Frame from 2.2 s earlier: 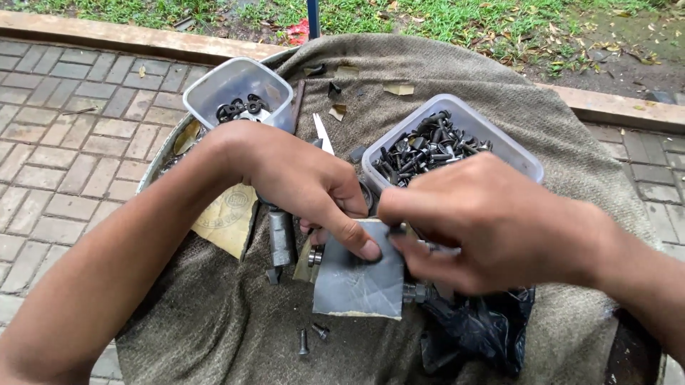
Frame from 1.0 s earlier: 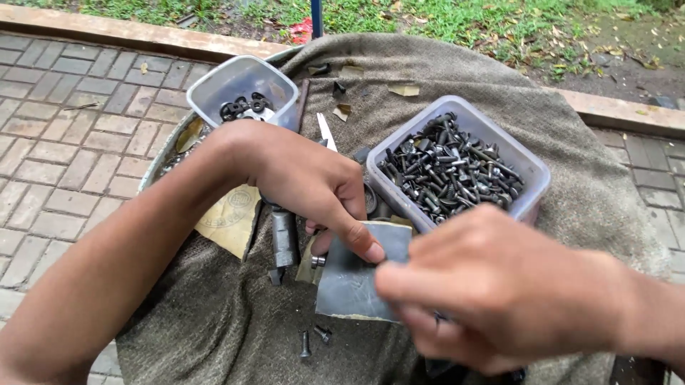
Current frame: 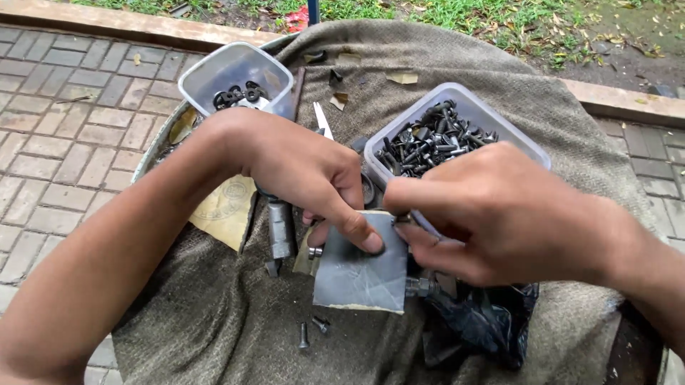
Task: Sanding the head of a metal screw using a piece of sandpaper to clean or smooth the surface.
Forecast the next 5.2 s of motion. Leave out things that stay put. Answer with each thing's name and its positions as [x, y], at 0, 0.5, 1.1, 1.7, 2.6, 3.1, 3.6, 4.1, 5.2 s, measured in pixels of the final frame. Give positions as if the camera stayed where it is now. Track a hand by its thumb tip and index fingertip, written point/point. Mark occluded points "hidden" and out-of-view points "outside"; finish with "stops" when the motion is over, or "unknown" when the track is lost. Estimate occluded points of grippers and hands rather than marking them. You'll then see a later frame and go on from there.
small dark metal screw: [401, 219] hidden hidden hidden hidden hidden hidden hidden [392, 275]
left hand: [375, 249]/[311, 246] [374, 248]/[317, 249] [371, 251]/[320, 252] [373, 245]/[308, 245] [372, 250]/[312, 243] [375, 254]/[317, 251] [375, 252]/[320, 253] [373, 251]/[322, 257] [361, 248]/[314, 246]
right hand: [398, 233]/[417, 227] [402, 244]/[415, 246] [406, 258]/[387, 253] [403, 277]/[385, 278] [396, 287]/[428, 302] [398, 307]/[428, 310] [398, 304]/[428, 312] [395, 292]/[423, 300] [395, 282]/[394, 272]

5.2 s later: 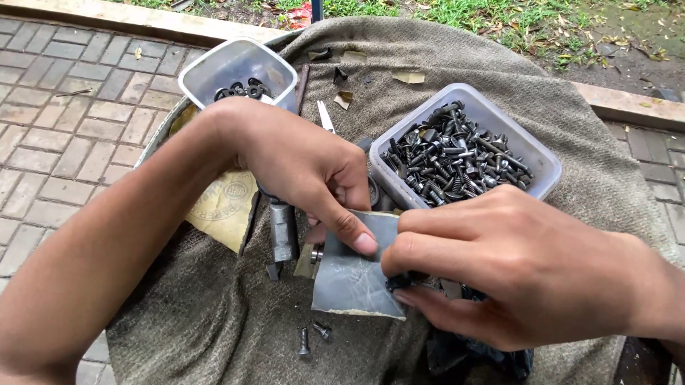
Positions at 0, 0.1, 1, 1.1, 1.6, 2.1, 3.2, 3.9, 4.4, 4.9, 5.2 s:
small dark metal screw: [398, 283] [398, 280] [404, 253] [403, 261] [410, 255] [406, 242] hidden hidden hidden [389, 292] [397, 233]
left hand: [365, 253]/[316, 249] [364, 253]/[312, 244] [367, 257]/[334, 266] [366, 259]/[328, 264] [366, 260]/[332, 266] [364, 257]/[336, 266] [363, 261]/[332, 267] [364, 259]/[328, 263] [363, 259]/[332, 266] [362, 262]/[321, 260] [363, 259]/[332, 266]
right hand: [401, 291]/[400, 281] [406, 290]/[397, 274] [401, 265]/[403, 258] [400, 265]/[408, 264] [406, 265]/[416, 259] [403, 251]/[410, 242] [412, 264]/[415, 270] [409, 258]/[410, 264] [404, 276]/[401, 284] [394, 302]/[386, 292] [397, 260]/[394, 256]

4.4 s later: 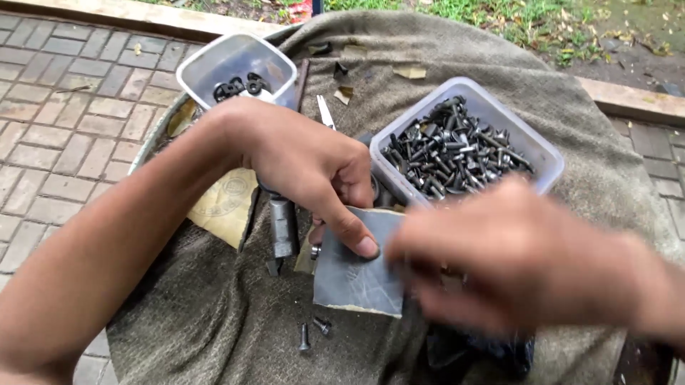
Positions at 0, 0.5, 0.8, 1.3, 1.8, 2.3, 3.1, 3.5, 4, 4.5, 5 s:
small dark metal screw: hidden [391, 287] [398, 228] [394, 258] [392, 273] [397, 290] [394, 295] [400, 220] hidden hidden hidden
left hand: [364, 254]/[333, 261] [363, 257]/[322, 255] [364, 254]/[333, 261] [364, 254]/[331, 261] [364, 257]/[336, 263] [365, 257]/[333, 260] [366, 259]/[334, 265] [363, 254]/[337, 262] [366, 259]/[323, 261] [363, 257]/[318, 257] [362, 262]/[320, 263]
right hand: [405, 271]/[402, 279] [395, 297]/[388, 287] [398, 255]/[396, 250] [390, 271]/[393, 263] [393, 284]/[393, 273] [393, 299]/[392, 291] [393, 301]/[404, 302] [399, 235]/[410, 229] [395, 239]/[410, 236] [399, 256]/[420, 266] [384, 286]/[426, 293]

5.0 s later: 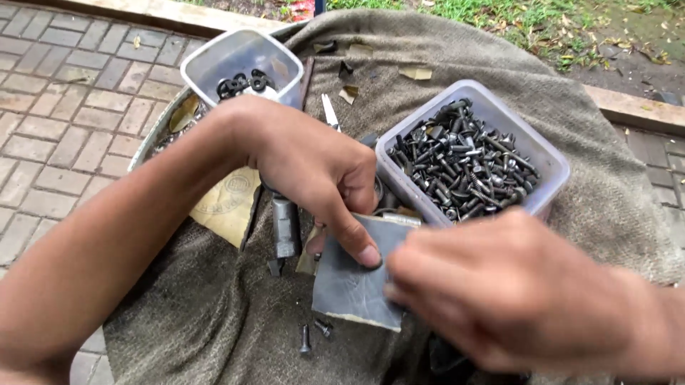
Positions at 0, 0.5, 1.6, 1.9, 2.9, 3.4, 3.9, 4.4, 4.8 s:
small dark metal screw: hidden hidden hidden hidden [421, 233] [404, 243] [400, 243] [400, 237] [406, 231]
gray sandpaper square: [362, 272] [362, 272] [362, 271] [363, 273] [364, 264] [366, 262] [365, 260] [364, 246] [363, 249]
left hand: [368, 264]/[325, 264] [366, 267]/[319, 264] [371, 265]/[319, 260] [369, 264]/[319, 260] [371, 259]/[313, 253] [374, 255]/[310, 247] [368, 244]/[312, 237] [376, 231]/[317, 227] [376, 246]/[311, 242]
right hand: [392, 289]/[434, 297] [388, 307]/[432, 314] [389, 304]/[439, 303] [400, 291]/[430, 293] [409, 248]/[429, 238] [408, 254]/[406, 236] [404, 252]/[410, 234] [410, 244]/[409, 223] [403, 244]/[414, 228]

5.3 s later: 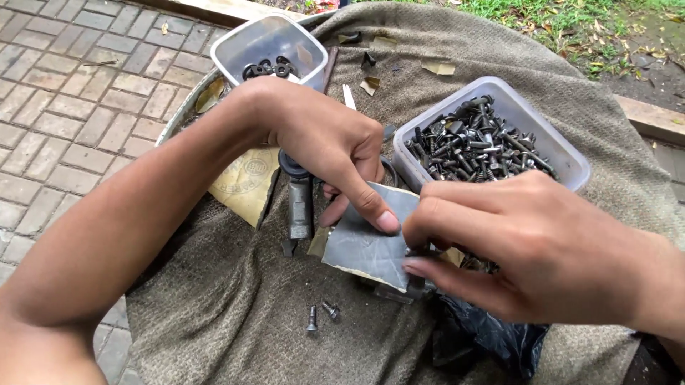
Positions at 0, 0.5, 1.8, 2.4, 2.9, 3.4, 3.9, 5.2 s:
small dark metal screw: [414, 253] [419, 204] hidden hidden [420, 216] [423, 204] [417, 250] hidden
right hand: [411, 265]/[420, 246] [411, 218]/[426, 204] [417, 274]/[415, 281] [416, 266]/[414, 276] [413, 231]/[433, 221] [417, 222]/[439, 214] [410, 268]/[426, 257] [428, 284]/[416, 295]

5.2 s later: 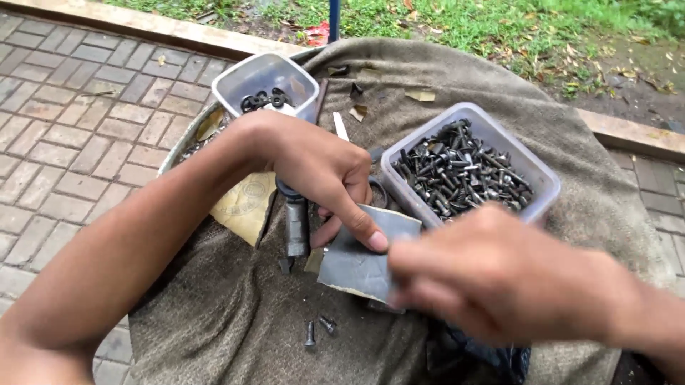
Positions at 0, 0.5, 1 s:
left hand: [379, 252]/[312, 248] [379, 250]/[311, 247] [381, 251]/[324, 221]
right hand: [411, 286]/[403, 299] [408, 262]/[394, 279] [433, 177]/[442, 203]

